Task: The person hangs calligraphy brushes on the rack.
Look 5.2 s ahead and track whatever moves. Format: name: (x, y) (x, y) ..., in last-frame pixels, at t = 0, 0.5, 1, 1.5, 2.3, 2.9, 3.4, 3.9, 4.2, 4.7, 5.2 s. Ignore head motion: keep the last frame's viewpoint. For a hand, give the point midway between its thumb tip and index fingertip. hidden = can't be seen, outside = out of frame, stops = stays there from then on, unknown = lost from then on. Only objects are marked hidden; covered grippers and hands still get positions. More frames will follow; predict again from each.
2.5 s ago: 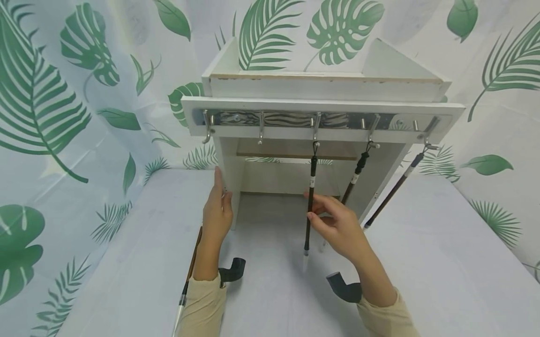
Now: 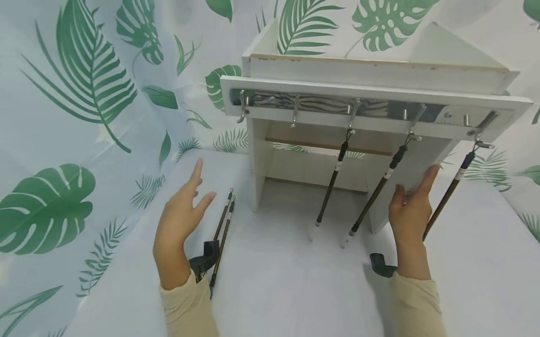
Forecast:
slim reddish-brown calligraphy brush: (219, 229) (219, 229) (219, 229) (211, 240) (198, 207) (212, 180) (220, 186) (227, 184) stops
left hand: (219, 176) (223, 203) (233, 212) (232, 221) (219, 196) (231, 188) (238, 189) stops

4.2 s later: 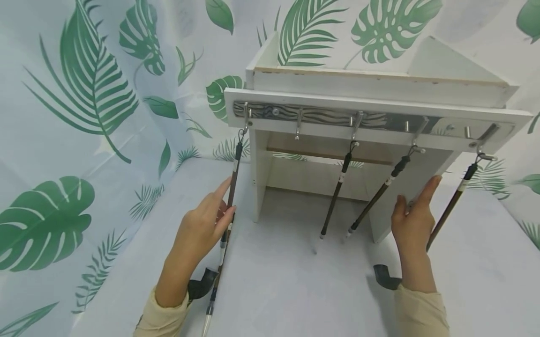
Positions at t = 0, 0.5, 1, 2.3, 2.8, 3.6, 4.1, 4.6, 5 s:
slim reddish-brown calligraphy brush: (230, 198) (229, 196) (229, 196) (230, 195) (235, 195) (241, 191) (246, 187) (253, 181) (253, 181)
left hand: (242, 196) (241, 196) (241, 195) (243, 192) (247, 189) (252, 191) (253, 192) (245, 203) (241, 233)

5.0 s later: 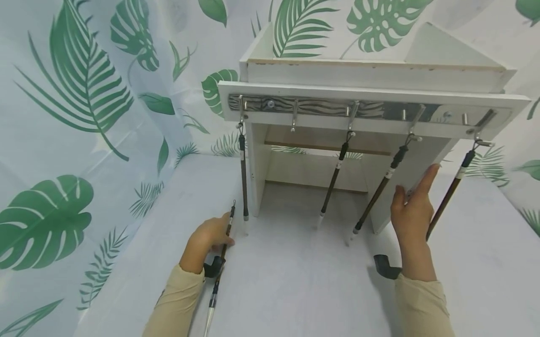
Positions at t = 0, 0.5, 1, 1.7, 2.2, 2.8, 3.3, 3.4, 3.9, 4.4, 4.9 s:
long golden-brown calligraphy brush: (222, 259) (222, 259) (219, 254) (215, 218) (213, 210) (245, 207) (261, 203) (259, 202) (265, 196) stops
left hand: (242, 228) (241, 230) (239, 226) (232, 195) (225, 188) (253, 191) (271, 188) (271, 188) (277, 185) (278, 185) (282, 184)

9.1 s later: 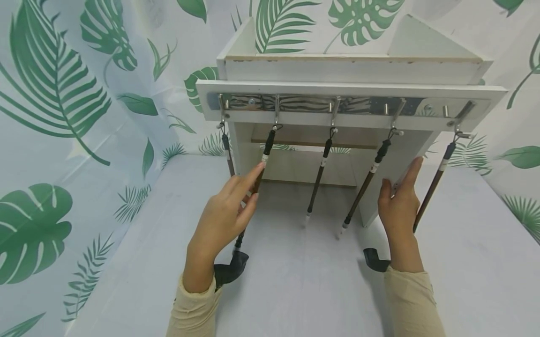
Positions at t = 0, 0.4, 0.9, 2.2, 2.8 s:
long golden-brown calligraphy brush: (254, 192) (253, 192) (254, 192) (264, 185) (269, 180)
left hand: (269, 181) (269, 181) (269, 181) (276, 176) (279, 175)

